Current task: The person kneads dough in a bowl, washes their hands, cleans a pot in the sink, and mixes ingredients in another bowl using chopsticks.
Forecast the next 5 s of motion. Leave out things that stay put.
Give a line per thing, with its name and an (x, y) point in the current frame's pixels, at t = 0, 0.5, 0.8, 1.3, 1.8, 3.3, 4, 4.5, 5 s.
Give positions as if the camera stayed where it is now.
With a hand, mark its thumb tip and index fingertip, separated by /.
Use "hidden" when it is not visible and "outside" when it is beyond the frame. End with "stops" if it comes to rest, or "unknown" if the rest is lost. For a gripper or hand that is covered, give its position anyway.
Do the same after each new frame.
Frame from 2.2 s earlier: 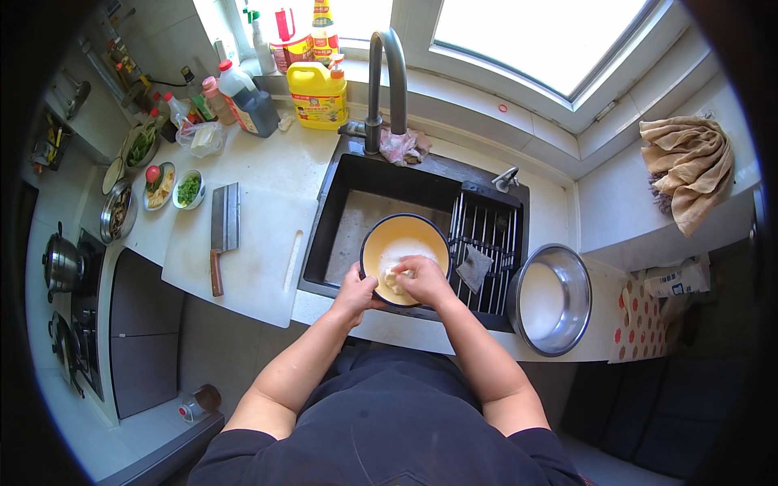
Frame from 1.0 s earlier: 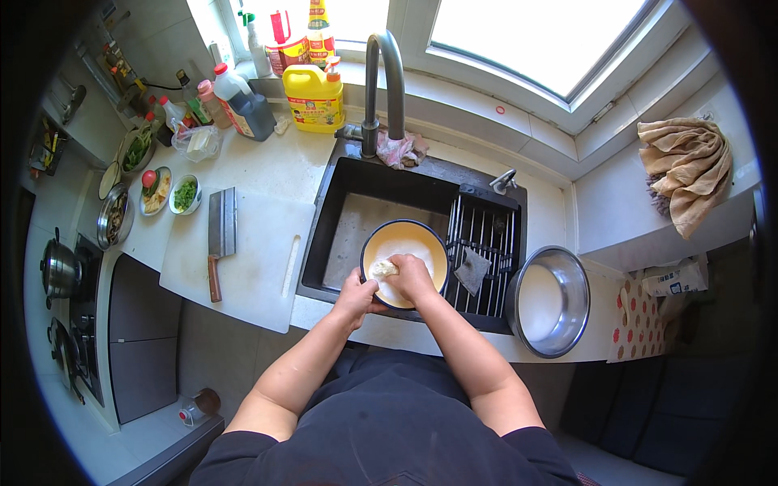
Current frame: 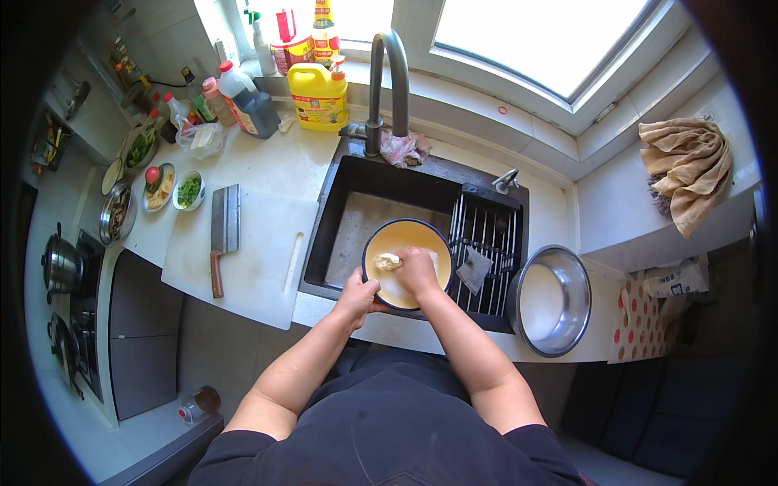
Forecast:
lump of pale dough: (389, 261) (392, 255) (389, 263) (385, 266) (386, 270) (391, 282) (401, 270) (397, 263) (394, 263)
right hand: (400, 264)/(392, 257) (389, 269)/(398, 242) (401, 265)/(391, 258) (398, 268)/(397, 249) (395, 271)/(389, 264) (398, 274)/(390, 267) (397, 266)/(399, 264) (396, 260)/(407, 251) (400, 270)/(395, 260)

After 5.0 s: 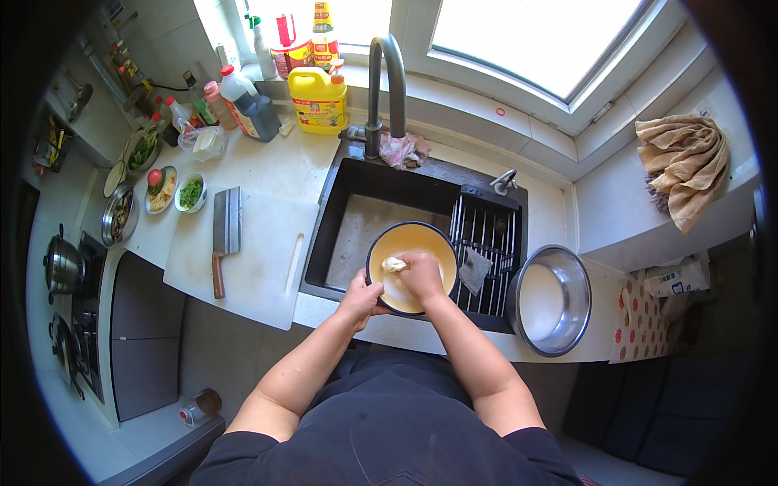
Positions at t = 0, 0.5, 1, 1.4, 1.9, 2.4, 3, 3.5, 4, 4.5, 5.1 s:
lump of pale dough: (394, 264) (393, 271) (393, 278) (401, 263) (398, 265) (392, 280) (397, 279) (396, 270) (392, 283) (396, 279) (392, 258)
right hand: (400, 270)/(395, 260) (401, 265)/(399, 261) (388, 268)/(385, 272) (397, 272)/(398, 254) (403, 273)/(400, 264) (397, 282)/(396, 274) (393, 287)/(398, 270) (400, 274)/(393, 262) (399, 284)/(398, 275) (395, 284)/(393, 263) (396, 272)/(400, 243)

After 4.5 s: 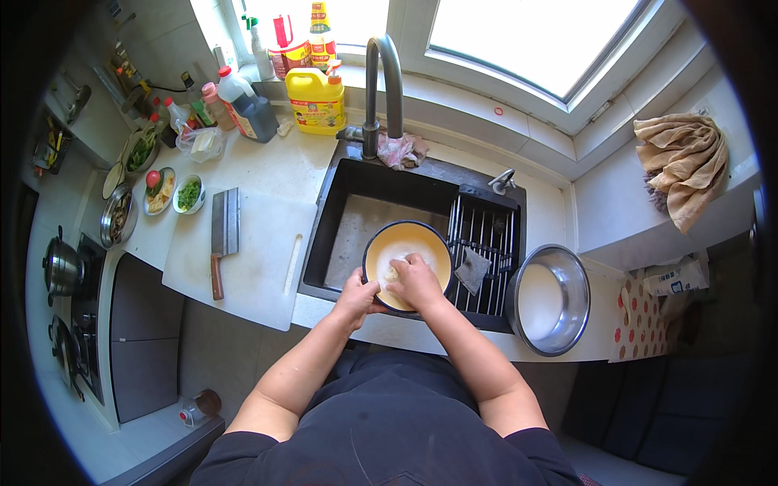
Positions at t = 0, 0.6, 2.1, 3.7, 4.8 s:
lump of pale dough: (395, 279) (390, 259) (388, 260) (392, 269) (399, 275)
right hand: (394, 285)/(392, 263) (395, 272)/(399, 244) (387, 264)/(391, 260) (394, 278)/(398, 261) (403, 276)/(396, 268)

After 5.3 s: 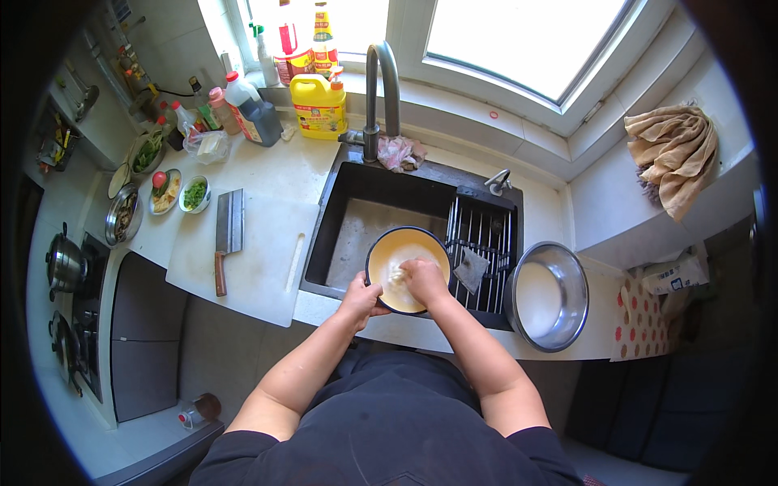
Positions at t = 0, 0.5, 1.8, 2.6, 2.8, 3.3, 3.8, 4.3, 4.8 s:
yellow enamel bowl with dark rim: (408, 270) (409, 269) (434, 272) (523, 257) (540, 260) (557, 266) (566, 272) (551, 262) (550, 267)
lump of pale dough: (399, 275) (404, 265) (424, 273) (518, 266) (543, 274) (560, 280) (553, 287) (557, 278) (537, 277)
left hand: (381, 290)/(379, 275) (381, 289)/(379, 274) (401, 284)/(404, 268) (507, 268)/(492, 249) (526, 269)/(512, 246) (540, 280)/(544, 245) (537, 284)/(559, 255) (533, 274)/(533, 240) (535, 273)/(528, 248)
right hand: (402, 276)/(403, 265) (409, 275)/(403, 263) (434, 281)/(431, 267) (518, 271)/(518, 262) (545, 274)/(545, 268) (564, 282)/(562, 275) (557, 282)/(554, 275) (560, 282)/(558, 273) (542, 287)/(546, 261)

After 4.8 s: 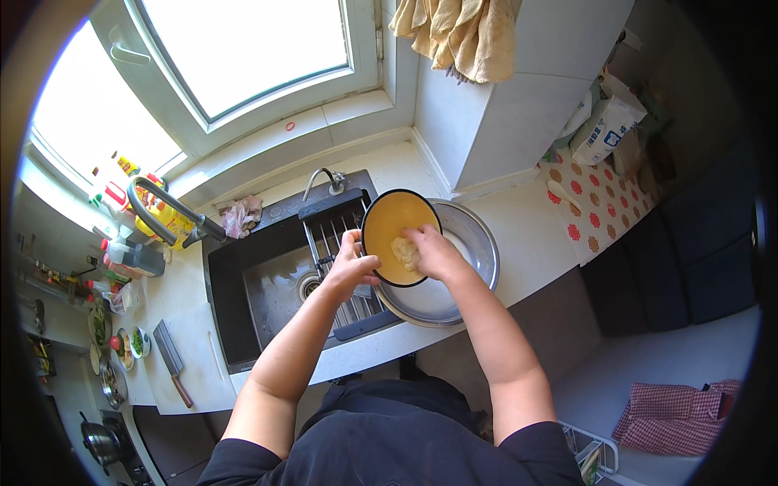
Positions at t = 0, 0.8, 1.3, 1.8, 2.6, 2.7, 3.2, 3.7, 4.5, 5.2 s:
yellow enamel bowl with dark rim: (401, 238) (404, 229) (411, 235) (425, 237) (369, 229) (361, 234) (320, 276) (313, 284) stops
lump of pale dough: (405, 252) (403, 246) (395, 250) (392, 248) (386, 244) (376, 253) (329, 273) (316, 278) (323, 278) (305, 286)
left hand: (380, 259)/(368, 235) (381, 255)/(368, 225) (385, 263)/(379, 225) (401, 269)/(404, 227) (355, 259)/(347, 241) (345, 267)/(337, 250) (304, 303)/(299, 289) (294, 310)/(293, 297) stops
right hand: (417, 259)/(405, 230) (409, 253)/(404, 228) (390, 289)/(383, 246) (391, 280)/(389, 249) (402, 240)/(382, 218) (387, 252)/(366, 235) (332, 265)/(331, 252) (315, 282)/(305, 273) (324, 280)/(312, 273) (315, 280)/(311, 273)

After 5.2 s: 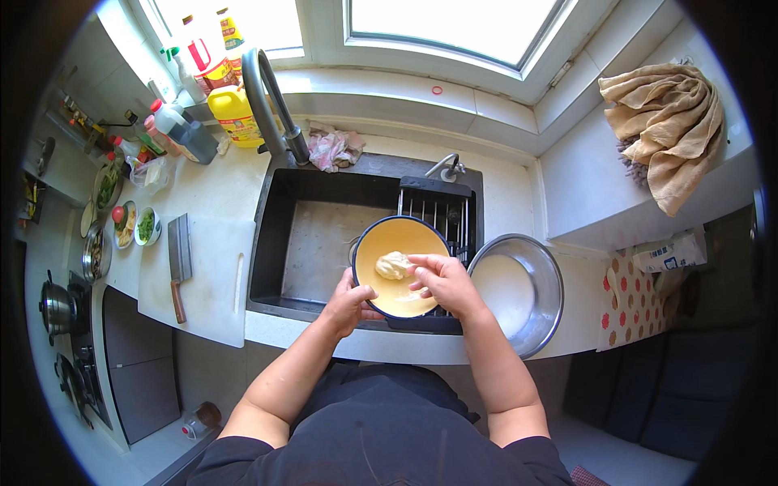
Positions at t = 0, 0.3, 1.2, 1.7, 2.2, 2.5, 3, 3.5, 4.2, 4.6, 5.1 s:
yellow enamel bowl with dark rim: (401, 267) (400, 271) (366, 276) (279, 255) (222, 232) (214, 233) (200, 231) stops
lump of pale dough: (394, 265) (392, 266) (361, 276) (268, 256) (214, 229) (206, 230) stops
left hand: (375, 291)/(372, 270) (373, 293)/(370, 273) (351, 308)/(346, 293) (258, 285)/(259, 276) (200, 250)/(207, 250) (192, 258)/(188, 257) (276, 176)/(279, 152) (278, 174)/(272, 153) (324, 210)/(337, 220) (346, 209)/(347, 215) (339, 227)/(343, 226)
right hand: (418, 269)/(410, 257) (413, 266)/(406, 253) (400, 269)/(396, 259) (290, 252)/(292, 244) (266, 221)/(267, 219) (293, 222)/(290, 221) (330, 198)/(321, 206) (333, 201)/(321, 208) (332, 218)/(326, 217) (338, 208)/(348, 216) (329, 226)/(333, 228)

